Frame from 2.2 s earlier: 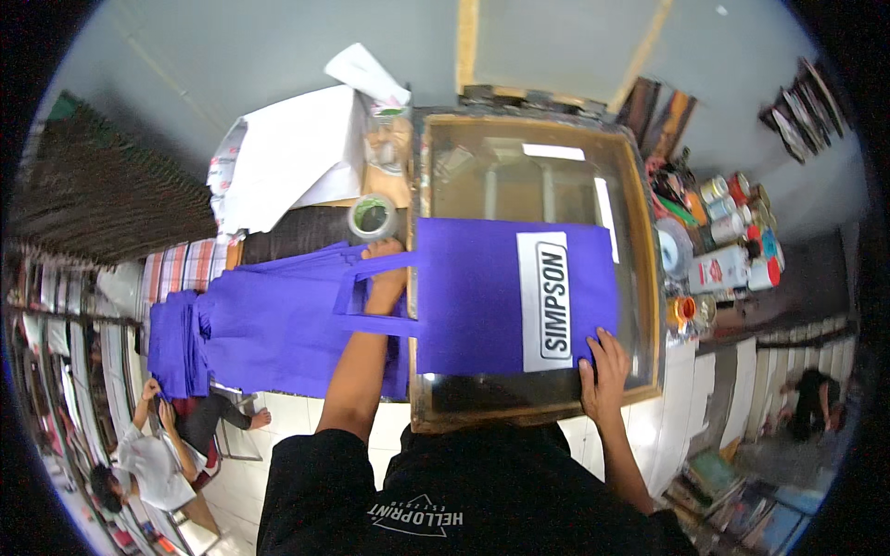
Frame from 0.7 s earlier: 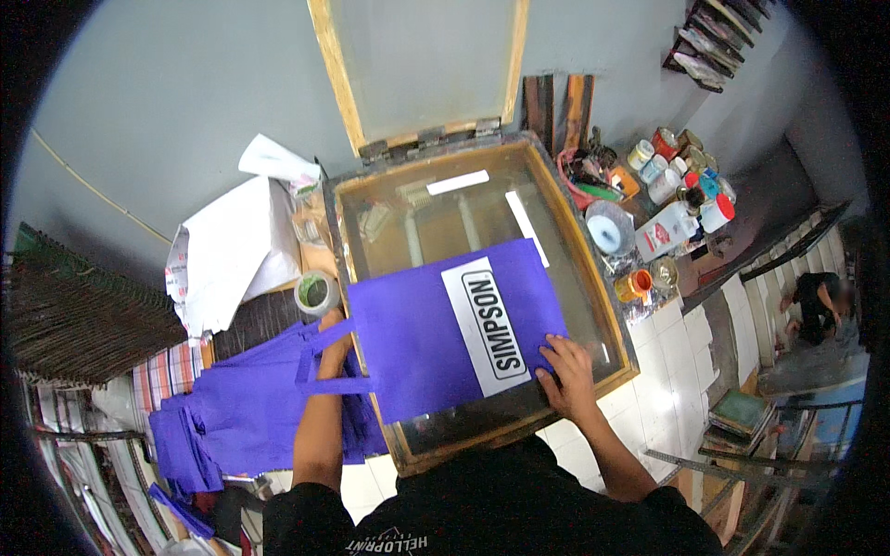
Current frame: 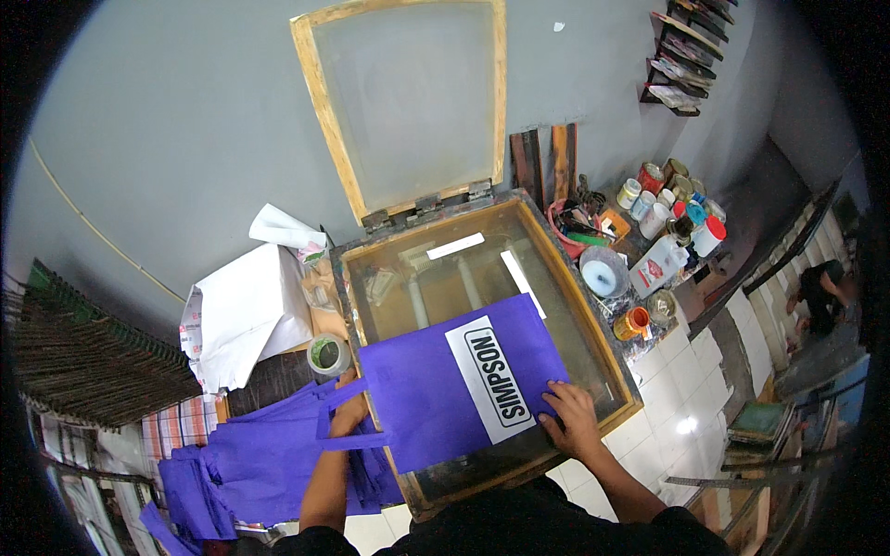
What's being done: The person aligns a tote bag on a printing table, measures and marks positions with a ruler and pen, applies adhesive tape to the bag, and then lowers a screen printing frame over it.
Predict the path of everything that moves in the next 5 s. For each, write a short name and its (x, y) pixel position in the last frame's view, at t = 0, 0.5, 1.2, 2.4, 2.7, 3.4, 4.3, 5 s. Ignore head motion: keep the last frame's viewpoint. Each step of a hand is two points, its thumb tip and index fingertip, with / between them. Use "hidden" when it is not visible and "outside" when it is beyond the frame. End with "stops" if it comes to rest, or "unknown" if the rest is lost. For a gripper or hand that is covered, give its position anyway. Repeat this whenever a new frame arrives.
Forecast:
steel ruler: hidden hidden hidden (366, 526) (405, 534) outside outside (530, 369)
black pen: hidden hidden hidden hidden hidden hidden (463, 144) (633, 384)
left hand: (369, 389)/(355, 375) (366, 389)/(352, 371) (398, 422)/(380, 395) (364, 526)/(357, 523) outside/(411, 552) outside outside (607, 419)/(603, 422)
right hand: (544, 418)/(548, 397) (547, 418)/(550, 397) (555, 411)/(557, 390) (561, 405)/(561, 384) (552, 404)/(552, 387) (330, 219)/(340, 215) (473, 168)/(466, 150) (606, 375)/(601, 368)

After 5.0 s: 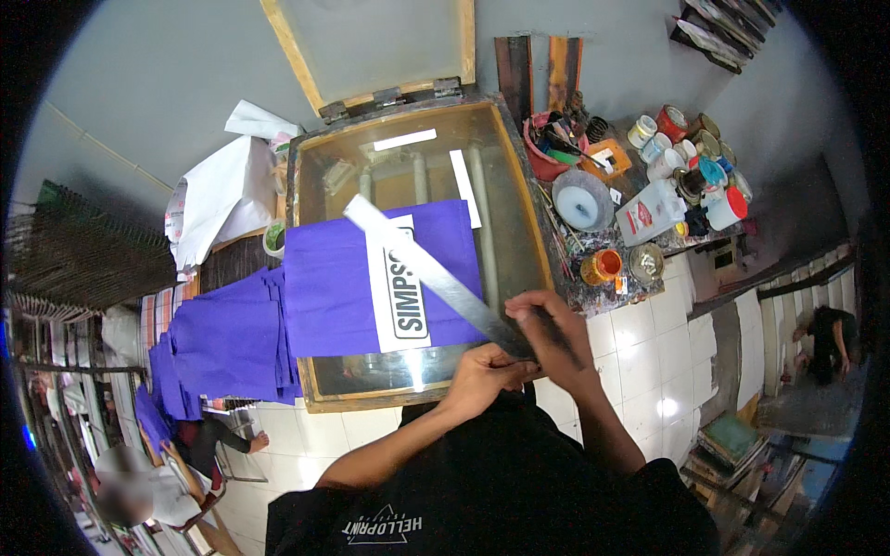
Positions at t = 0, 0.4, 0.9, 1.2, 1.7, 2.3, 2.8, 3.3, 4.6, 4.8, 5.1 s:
steel ruler: (439, 279) (504, 239) (499, 243) (494, 263) (494, 259) (494, 265) stops
black pen: (556, 335) (589, 285) (578, 247) (562, 265) (560, 268) (571, 288) stops
white SIMPSON logo paper: (399, 285) (399, 285) (390, 290) (383, 287) (374, 285) stops
left hand: (526, 367)/(521, 368) (479, 316)/(472, 291) (401, 310)/(365, 273) (425, 313)/(400, 271) (468, 324)/(441, 276) (464, 331)/(437, 278) (465, 333)/(437, 281) stops
right hand: (522, 311)/(521, 301) (559, 259)/(561, 259) (535, 237)/(555, 236) (524, 256)/(546, 251) (527, 253)/(547, 232) (545, 274)/(565, 242) (552, 271)/(570, 239) stops

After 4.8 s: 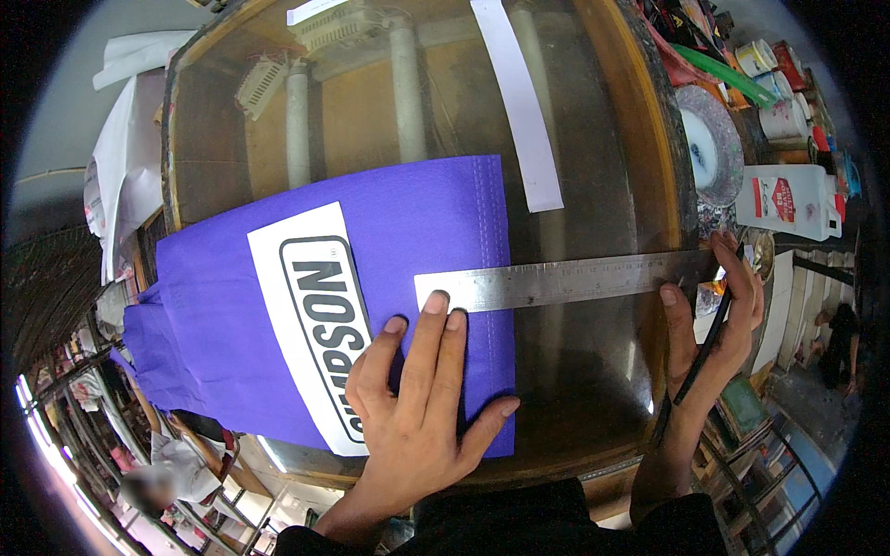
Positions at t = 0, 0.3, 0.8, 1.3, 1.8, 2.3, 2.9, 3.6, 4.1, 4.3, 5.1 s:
steel ruler: (570, 279) (569, 278) (568, 279) (568, 279) (568, 280) (567, 281) (569, 281) (567, 282) (577, 281) (584, 277) (721, 283)
black pen: (706, 342) (708, 340) (709, 338) (708, 338) (709, 338) (708, 338) (709, 339) (709, 340) (713, 350) (773, 351) (416, 190)
right hand: (672, 284)/(721, 242) (670, 284)/(722, 242) (671, 284)/(720, 243) (671, 284)/(720, 243) (670, 284)/(721, 242) (668, 285)/(717, 246) (669, 285)/(718, 244) (669, 286)/(721, 246) (691, 286)/(741, 245) (744, 323)/(740, 258) (410, 276)/(423, 263)

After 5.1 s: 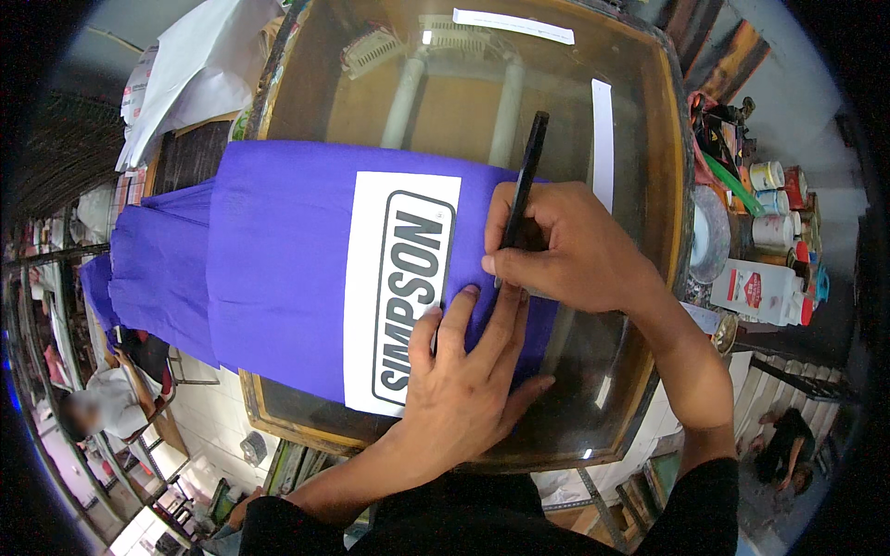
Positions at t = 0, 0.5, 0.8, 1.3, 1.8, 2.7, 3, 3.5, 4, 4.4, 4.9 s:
steel ruler: (699, 318) (698, 317) (697, 316) (696, 316) (601, 297) (603, 299) (600, 297) (626, 294) (576, 336) stops
black pen: (521, 195) (503, 195) (498, 200) (491, 199) (743, 346) (698, 348) (695, 343) (734, 371) (702, 369) (698, 354) (695, 353)
purple tote bag: (382, 278) (382, 278) (382, 278) (382, 278) (382, 278) (382, 278) (382, 278) (381, 279) (383, 258) (389, 252) (389, 252)
white SIMPSON logo paper: (399, 292) (399, 292) (399, 292) (399, 292) (399, 292) (399, 292) (399, 292) (393, 289) (386, 267) stops
left hand: (537, 384)/(518, 303) (535, 383)/(514, 307) (535, 383)/(513, 307) (532, 382)/(512, 306) (519, 382)/(509, 298) (518, 381)/(503, 298) (519, 379)/(504, 296) (495, 433)/(488, 376) (483, 421)/(481, 382) (496, 410)/(492, 348) (507, 407)/(501, 340)
right hand: (493, 256)/(506, 250) (487, 260)/(499, 245) (486, 257)/(496, 243) (489, 249)/(496, 239) (714, 283)/(710, 263) (679, 311)/(703, 289) (673, 311)/(697, 290) (708, 333)/(724, 319) (663, 336)/(687, 324) (658, 325)/(688, 307) (656, 325)/(687, 302)

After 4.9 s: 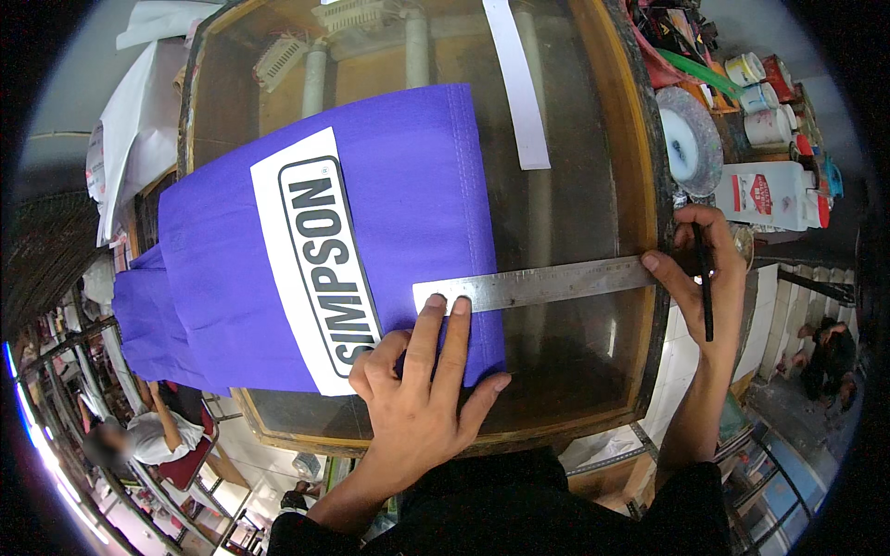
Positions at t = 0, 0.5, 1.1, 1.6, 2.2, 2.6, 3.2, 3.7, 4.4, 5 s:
steel ruler: (551, 284) (554, 280) (551, 273) (552, 275) (551, 272) (551, 272) (551, 273) (551, 274) (552, 273) (489, 280)
black pen: (705, 281) (709, 279) (709, 272) (710, 271) (711, 270) (711, 270) (712, 270) (710, 271) (708, 272) (547, 216)

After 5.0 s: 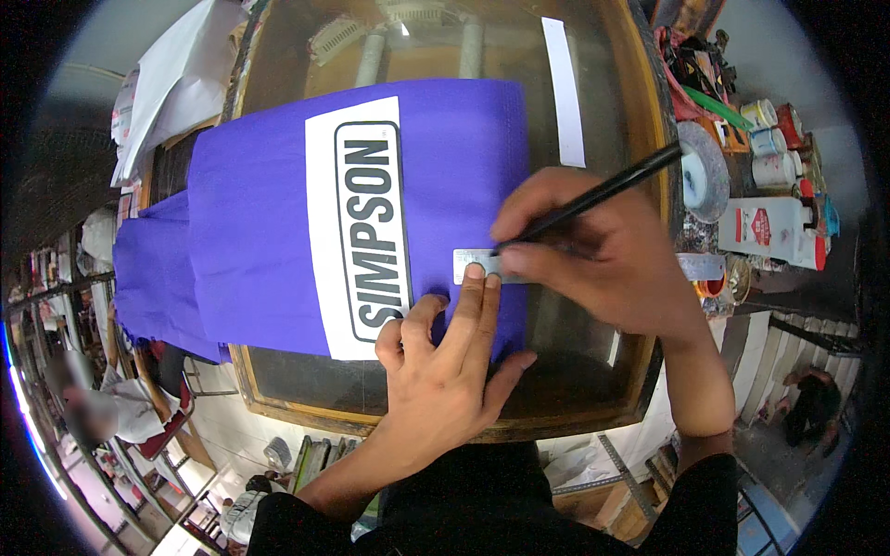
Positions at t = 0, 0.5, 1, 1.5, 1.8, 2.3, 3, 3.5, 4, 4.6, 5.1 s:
steel ruler: (515, 267) (683, 267) (687, 266) (685, 266) (582, 267) (629, 273) (189, 359) (198, 359) (179, 340) (273, 363) (296, 330)
black pen: (587, 200) (476, 194) (468, 201) (466, 201) (729, 207) (742, 327) (783, 160) (741, 7) outside outside outside
left hand: (511, 359)/(489, 285) (525, 359)/(496, 301) (524, 362)/(497, 310) (521, 363)/(494, 305) (526, 358)/(493, 283) (554, 456)/(559, 395) (147, 316)/(217, 310) (186, 334)/(203, 313) (183, 352)/(191, 348) (265, 403)/(273, 400) (289, 353)/(296, 346)
right hand: (519, 251)/(515, 230) (456, 257)/(463, 244) (451, 261)/(454, 246) (452, 256)/(454, 236) (685, 182)/(691, 169) (715, 280)/(734, 278) (793, 151)/(791, 135) (732, 7)/(746, 7) outside outside (188, 164)/(199, 147)

